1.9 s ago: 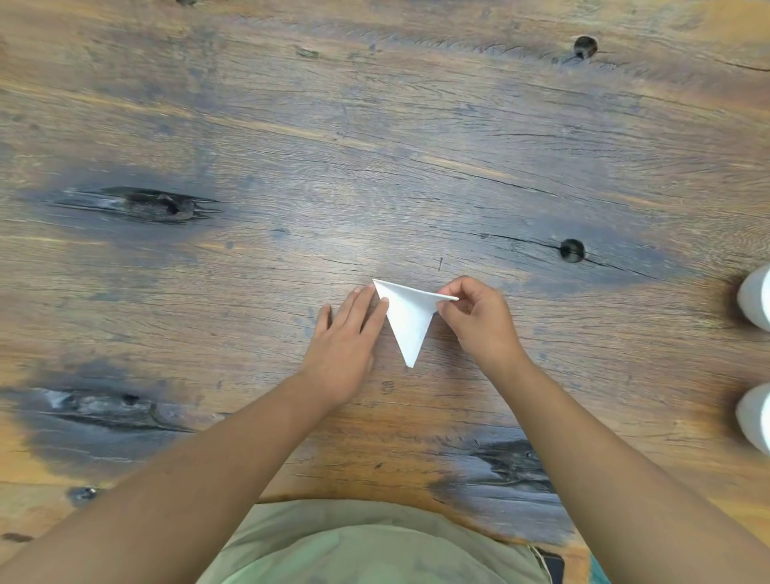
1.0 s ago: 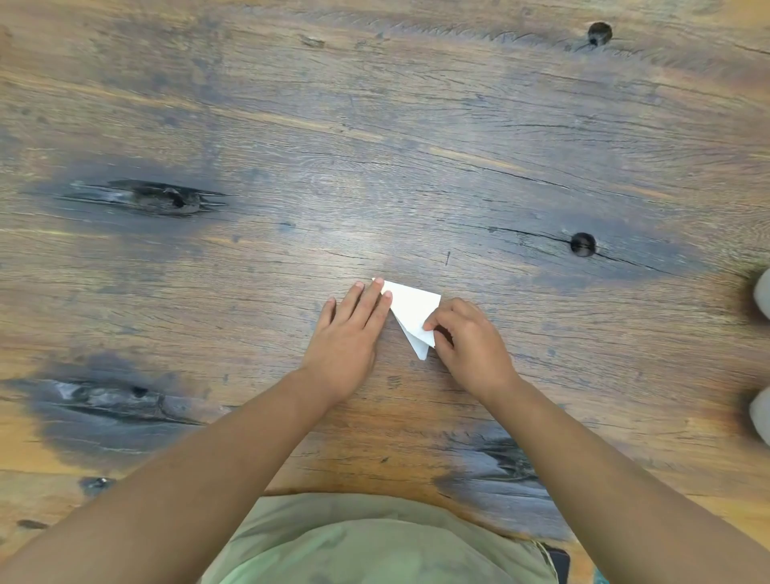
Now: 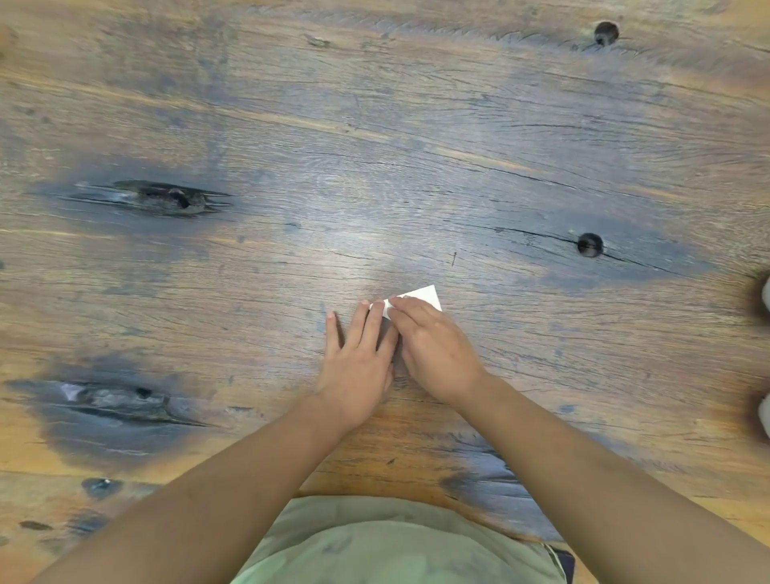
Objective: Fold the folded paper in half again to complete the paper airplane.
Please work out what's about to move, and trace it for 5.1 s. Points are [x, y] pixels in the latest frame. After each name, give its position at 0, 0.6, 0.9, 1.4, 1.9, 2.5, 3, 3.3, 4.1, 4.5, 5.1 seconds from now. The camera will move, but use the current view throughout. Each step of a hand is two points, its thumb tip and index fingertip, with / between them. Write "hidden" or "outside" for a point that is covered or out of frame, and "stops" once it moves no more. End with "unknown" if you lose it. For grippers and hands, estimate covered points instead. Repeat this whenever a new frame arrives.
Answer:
white folded paper triangle: [417, 306] [421, 300] [405, 309] [420, 312] [422, 301] [415, 311] [396, 305] [393, 304] [400, 303] stops
left hand: [389, 364]/[387, 318] [392, 364]/[392, 312] [397, 367]/[397, 314] [399, 367]/[400, 314] [398, 364]/[398, 314] [396, 365]/[401, 313] [387, 373]/[388, 326] [389, 370]/[394, 331] [371, 340]/[383, 299] [370, 341]/[386, 298] [390, 362]/[405, 314]
right hand: [410, 340]/[393, 313] [404, 352]/[390, 298] [422, 348]/[407, 291] [449, 335]/[436, 280] [401, 350]/[388, 295] [424, 335]/[429, 284] [435, 338]/[427, 287] [410, 348]/[397, 300] [412, 343]/[394, 294] [437, 332]/[442, 283] [436, 332]/[440, 282]

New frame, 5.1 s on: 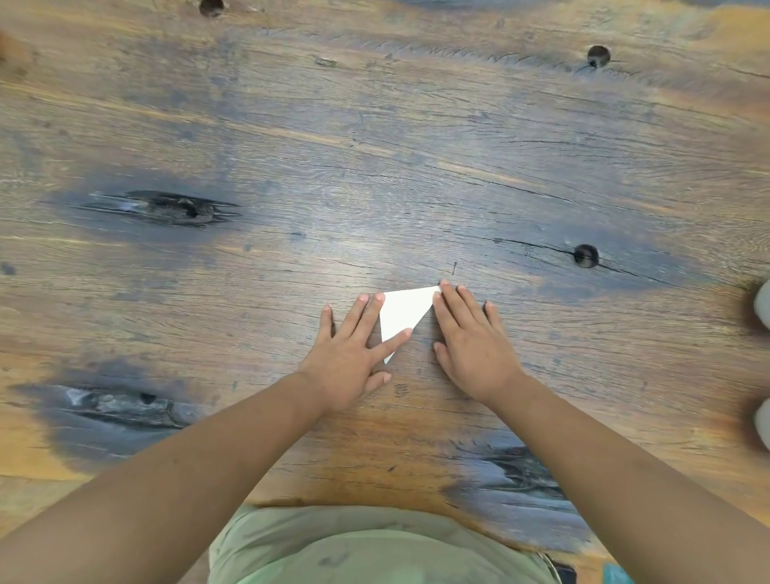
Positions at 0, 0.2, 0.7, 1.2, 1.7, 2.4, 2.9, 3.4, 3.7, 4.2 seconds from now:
white folded paper triangle: [403, 311] [402, 310] [401, 308] [405, 311] [418, 322] [421, 336] [426, 337] [428, 336] [441, 340] [465, 301]
left hand: [391, 370]/[406, 322] [389, 370]/[406, 323] [387, 369]/[406, 322] [386, 367]/[409, 324] [385, 373]/[397, 332] [399, 342]/[392, 325] [403, 337]/[402, 326] [405, 335]/[411, 334] [416, 335]/[417, 335] [415, 287]/[422, 301]
right hand: [437, 340]/[440, 291] [428, 344]/[427, 293] [413, 367]/[411, 317] [434, 342]/[438, 296] [440, 380]/[454, 333] [444, 342]/[456, 321] [444, 334]/[449, 320] [431, 339]/[433, 321] [450, 338]/[465, 342] [503, 304]/[521, 321]

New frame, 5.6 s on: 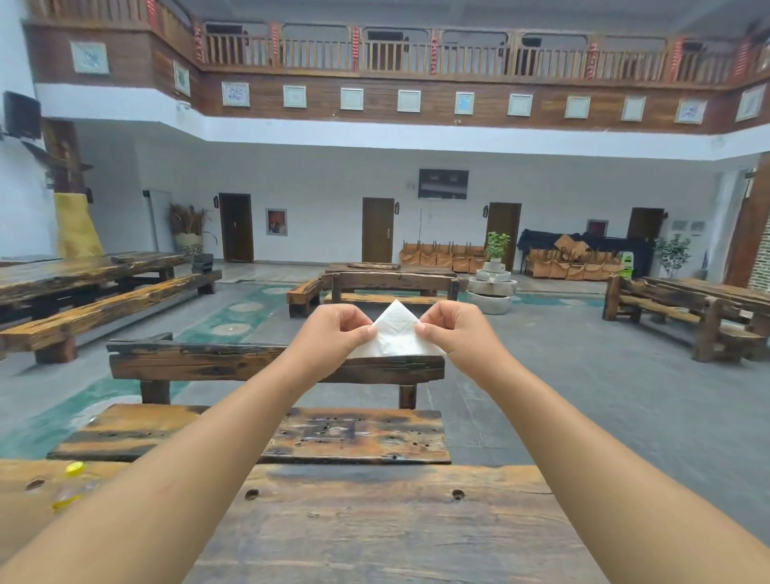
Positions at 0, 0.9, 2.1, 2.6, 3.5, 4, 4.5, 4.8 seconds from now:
white folded paper triangle: [396, 335] [427, 369] [521, 540] outside outside outside outside outside
left hand: [377, 326]/[377, 332] [408, 360]/[405, 370] [501, 533]/[501, 536] outside outside outside outside outside
right hand: [414, 324]/[418, 329] [447, 361]/[451, 367] [539, 540]/[545, 541] outside outside outside stops

